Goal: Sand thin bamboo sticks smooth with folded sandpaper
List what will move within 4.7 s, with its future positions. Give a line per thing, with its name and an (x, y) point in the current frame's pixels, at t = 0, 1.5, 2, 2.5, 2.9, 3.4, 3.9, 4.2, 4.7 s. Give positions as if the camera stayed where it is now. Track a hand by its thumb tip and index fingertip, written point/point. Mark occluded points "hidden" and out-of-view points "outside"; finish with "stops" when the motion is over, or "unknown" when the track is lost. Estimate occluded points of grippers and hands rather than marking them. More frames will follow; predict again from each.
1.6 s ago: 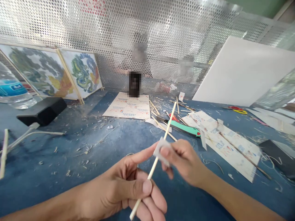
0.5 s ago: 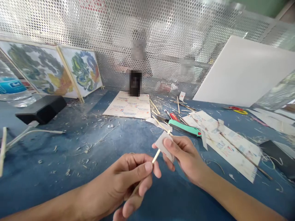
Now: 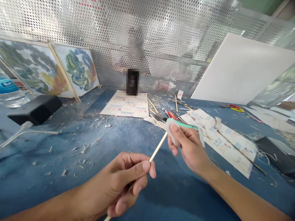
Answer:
thin bamboo stick: (145, 169) hidden hidden (145, 161) (144, 160) (138, 151) (143, 159) stops
folded gray sandpaper: (173, 131) (164, 139) (164, 138) (165, 139) (165, 138) (181, 121) (172, 130) stops
right hand: (170, 128)/(170, 151) (157, 151)/(157, 158) (153, 150)/(159, 157) (155, 149)/(165, 158) (157, 150)/(167, 157) (174, 123)/(173, 132) (163, 135)/(170, 149) (164, 135)/(170, 146) (178, 127)/(176, 148)

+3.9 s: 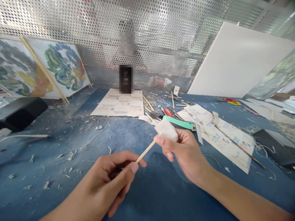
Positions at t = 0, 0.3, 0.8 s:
left hand: (142, 161)/(146, 168) (142, 160)/(143, 169) (143, 162)/(145, 178)
right hand: (156, 137)/(165, 151) (157, 136)/(165, 148) (171, 127)/(171, 151)

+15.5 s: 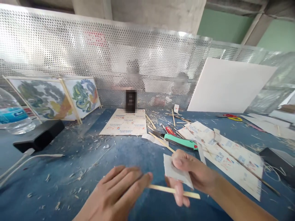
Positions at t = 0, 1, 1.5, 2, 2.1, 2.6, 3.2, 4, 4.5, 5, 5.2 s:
thin bamboo stick: hidden (149, 185) (151, 181) (154, 191) (155, 191) (152, 191) (151, 190) (151, 185) (153, 187) (158, 192) (151, 191)
folded gray sandpaper: (177, 170) (157, 163) (160, 156) (163, 152) (161, 154) (160, 160) (156, 170) (153, 192) (158, 170) (165, 151) (155, 178)
right hand: (173, 156)/(177, 198) (156, 156)/(157, 179) (158, 148)/(159, 162) (161, 147)/(163, 163) (160, 148)/(164, 165) (158, 158)/(165, 179) (154, 166)/(162, 187) (152, 181)/(161, 205) (156, 164)/(161, 188) (163, 148)/(168, 171) (155, 166)/(163, 191)

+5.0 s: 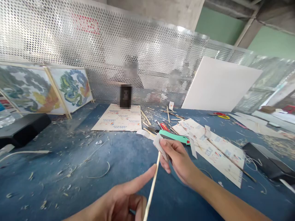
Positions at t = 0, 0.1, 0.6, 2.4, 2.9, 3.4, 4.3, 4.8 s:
thin bamboo stick: (153, 186) (145, 185) (145, 189) hidden hidden (140, 181) stops
folded gray sandpaper: (160, 146) (149, 172) (150, 177) (155, 155) (158, 151) (160, 149) (149, 171) (155, 160)
left hand: outside/(155, 168) outside/(149, 163) outside/(149, 164) unknown
right hand: (158, 144)/(162, 166) (150, 161)/(156, 185) (149, 163)/(158, 188) (153, 145)/(156, 160) (159, 141)/(161, 157) (160, 140)/(161, 160) (147, 161)/(151, 187) (155, 149)/(157, 175)

